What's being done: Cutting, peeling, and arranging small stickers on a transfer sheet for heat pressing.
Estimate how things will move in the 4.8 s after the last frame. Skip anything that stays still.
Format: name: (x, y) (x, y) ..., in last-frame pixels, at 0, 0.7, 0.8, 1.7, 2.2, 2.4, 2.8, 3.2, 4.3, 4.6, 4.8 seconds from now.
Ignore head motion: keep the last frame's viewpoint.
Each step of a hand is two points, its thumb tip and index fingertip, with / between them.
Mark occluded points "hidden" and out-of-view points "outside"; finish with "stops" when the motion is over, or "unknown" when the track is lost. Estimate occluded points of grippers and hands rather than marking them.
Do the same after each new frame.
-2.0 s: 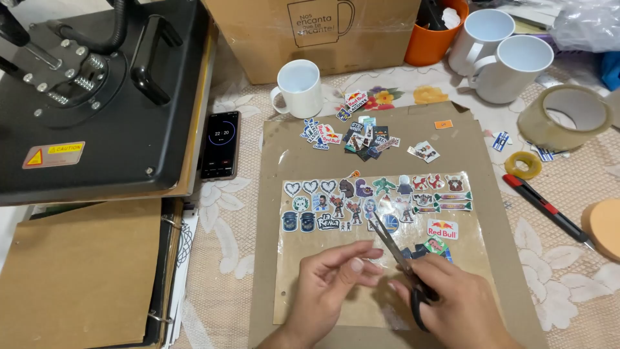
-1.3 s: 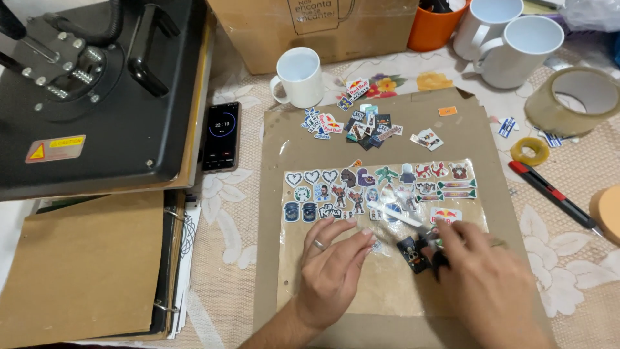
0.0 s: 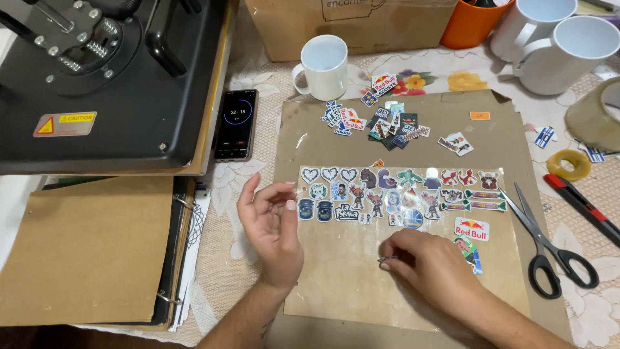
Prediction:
small round orange and green sticker: (384, 261) (381, 247) (386, 243) (390, 263) (388, 267) (388, 266) (458, 209) (456, 217) (450, 216) stops
small pile of colorful stickers: (468, 250) (468, 250) (468, 250) (468, 250) (468, 250) (468, 250) (468, 250) (468, 250) (468, 250) (448, 256) (451, 264)
left hand: (290, 203)/(260, 176) (373, 246)/(350, 196) (372, 243)/(347, 192) (376, 259)/(366, 253) (376, 265)/(363, 247) (379, 264)/(351, 239) (380, 258)/(365, 216) (380, 258)/(365, 209) (359, 237)/(367, 215) (358, 226)/(368, 216) (363, 232)/(367, 226)
right hand: (385, 264)/(389, 263) (389, 250)/(386, 234) (393, 246)/(391, 232) (404, 273)/(394, 269) (398, 269)/(395, 265) (395, 269)/(394, 265) (480, 216)/(473, 220) (463, 214)/(466, 229) (478, 201)/(493, 198) (444, 260)/(447, 250) (460, 257)/(458, 246)

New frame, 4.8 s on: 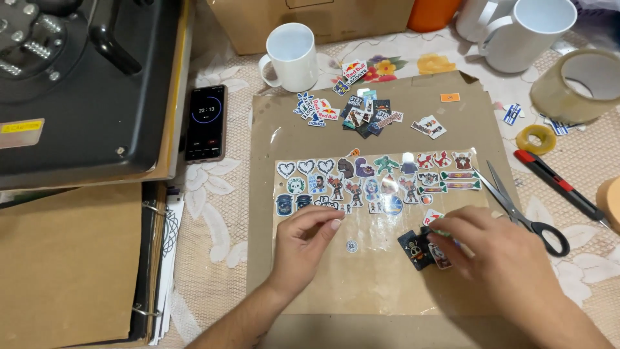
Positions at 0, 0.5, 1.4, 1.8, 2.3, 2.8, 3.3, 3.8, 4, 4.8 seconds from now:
small round blue and white sticker: (352, 246) (352, 246) (346, 231) (344, 225) (340, 229) (341, 231) (356, 249) (357, 243) (358, 243) (450, 179)
small pile of colorful stickers: (426, 244) (435, 228) stops
left hand: (339, 222)/(343, 215) (340, 228)/(351, 221) (351, 249)/(353, 247) (344, 228)/(336, 210) (338, 228)/(326, 210) (341, 232)/(324, 202) (350, 248)/(350, 219) (352, 241)/(349, 243) (353, 243)/(351, 246) (365, 255)/(368, 255)
right hand: (436, 237)/(434, 226) (359, 227)/(354, 218) (393, 229)/(370, 238) (371, 258)/(368, 224) (338, 272)/(348, 231) (346, 279)/(344, 230) (360, 248)/(359, 243) (363, 243)/(366, 253) (365, 242)/(366, 251) (455, 179)/(458, 192)

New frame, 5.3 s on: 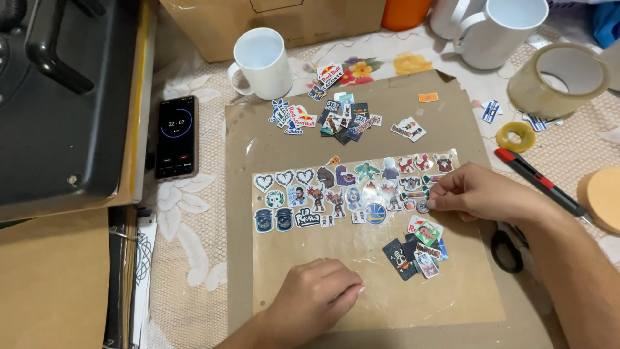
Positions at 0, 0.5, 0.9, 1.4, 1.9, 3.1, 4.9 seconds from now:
brown glossy sheet with rows of stickers: (368, 239) (368, 239) (368, 239) (368, 239) (365, 241) (290, 201) (363, 161)
small round blue and white sticker: (423, 206) (423, 203) (423, 203) (423, 202) (423, 203) (431, 216) hidden
small pile of colorful stickers: (417, 248) (417, 248) (417, 248) (417, 248) (423, 257) (467, 260) (458, 262)
left hand: (357, 283)/(356, 287) (359, 283)/(356, 288) (358, 282)/(355, 288) (343, 261)/(349, 258) (229, 258)/(232, 237) (61, 252)/(96, 200) unknown
right hand: (429, 204)/(449, 214) (428, 202)/(446, 218) (439, 208)/(447, 218) (427, 201)/(440, 203) (398, 305)/(415, 241) (455, 242)/(471, 212) unknown

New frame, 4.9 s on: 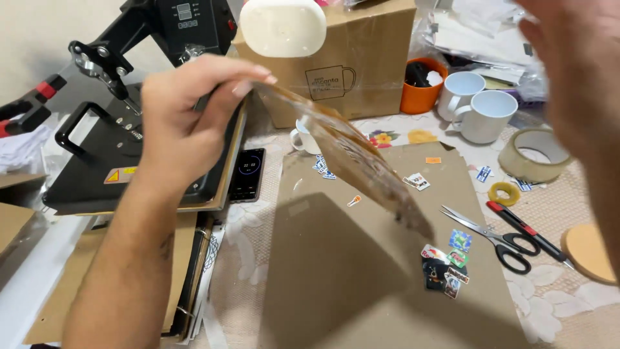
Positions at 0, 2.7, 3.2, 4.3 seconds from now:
brown glossy sheet with rows of stickers: (354, 160) (213, 161) (222, 244) (294, 273)
small round orange and green sticker: hidden (300, 171) (293, 227) (337, 247)
small round blue and white sticker: hidden (306, 177) (305, 228) (348, 247)
small orange bottle-shaped sticker: (355, 201) (355, 201) (354, 204) (430, 189)
left hand: (245, 77)/(263, 76) (135, 93)/(142, 97) (127, 244)/(128, 227) (216, 270)/(218, 257)
right hand: (540, 8)/outside (404, 221)/(401, 216) (360, 201)/(360, 199) (433, 189)/(437, 196)

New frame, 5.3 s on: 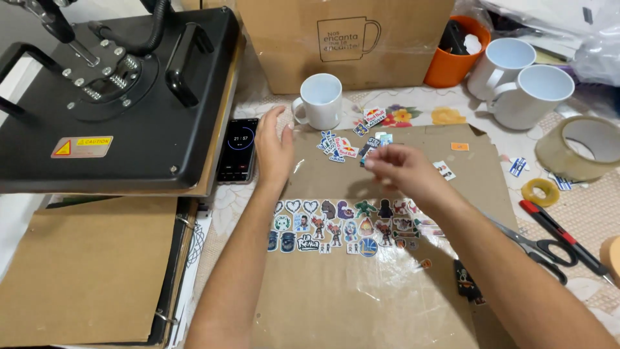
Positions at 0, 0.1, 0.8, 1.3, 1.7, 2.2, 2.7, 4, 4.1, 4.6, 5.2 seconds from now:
strip of clear tape: hidden hidden (345, 90) (330, 102) (407, 204) (411, 268) (417, 247) (419, 235) (417, 238) (423, 220) (411, 224)
left hand: (290, 128)/(286, 108) (283, 124)/(274, 103) (301, 121)/(299, 100) (309, 123)/(287, 96) (357, 212)/(351, 208) (390, 275)/(386, 285) (391, 243)/(394, 256) (399, 247)/(403, 256) (400, 251)/(406, 253) (398, 231)/(369, 164) (394, 227)/(385, 166)
right hand: (369, 164)/(371, 165) (358, 136)/(360, 135) (352, 88)/(357, 94) (343, 101)/(343, 106) (445, 208)/(435, 213) (438, 262)/(431, 270) (444, 243)/(440, 249) (442, 229)/(424, 219) (439, 225)/(436, 236) (455, 228)/(445, 216) (434, 248)/(437, 220)

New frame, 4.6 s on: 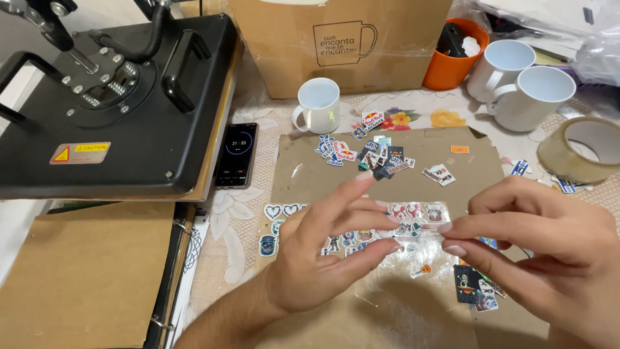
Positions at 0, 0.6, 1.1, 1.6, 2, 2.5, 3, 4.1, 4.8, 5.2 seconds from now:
black-handled scissors: (539, 258) (539, 258) (539, 258) (539, 258) (539, 258) (539, 258) (539, 258) (539, 258) (527, 246) (560, 250)
strip of clear tape: (420, 236) (410, 239) (413, 237) (415, 238) (415, 235) (412, 235) (402, 222) (405, 213) (407, 219) (393, 217)
left hand: (395, 247)/(364, 179) (392, 242)/(382, 179) (394, 241)/(396, 231) (389, 241)/(399, 229) (402, 259)/(393, 178) (395, 245)/(393, 228) (385, 218)/(382, 213) (396, 223)/(399, 211) (391, 214)/(399, 217) (375, 218)/(383, 212)
right hand: (455, 244)/(444, 231) (433, 264)/(436, 235) (437, 238)/(438, 231) (440, 237)/(442, 236) (440, 240)/(454, 231) (434, 248)/(438, 230) (418, 237)/(421, 223) (417, 216)/(416, 215) (552, 275)/(534, 246) (554, 286)/(554, 251)

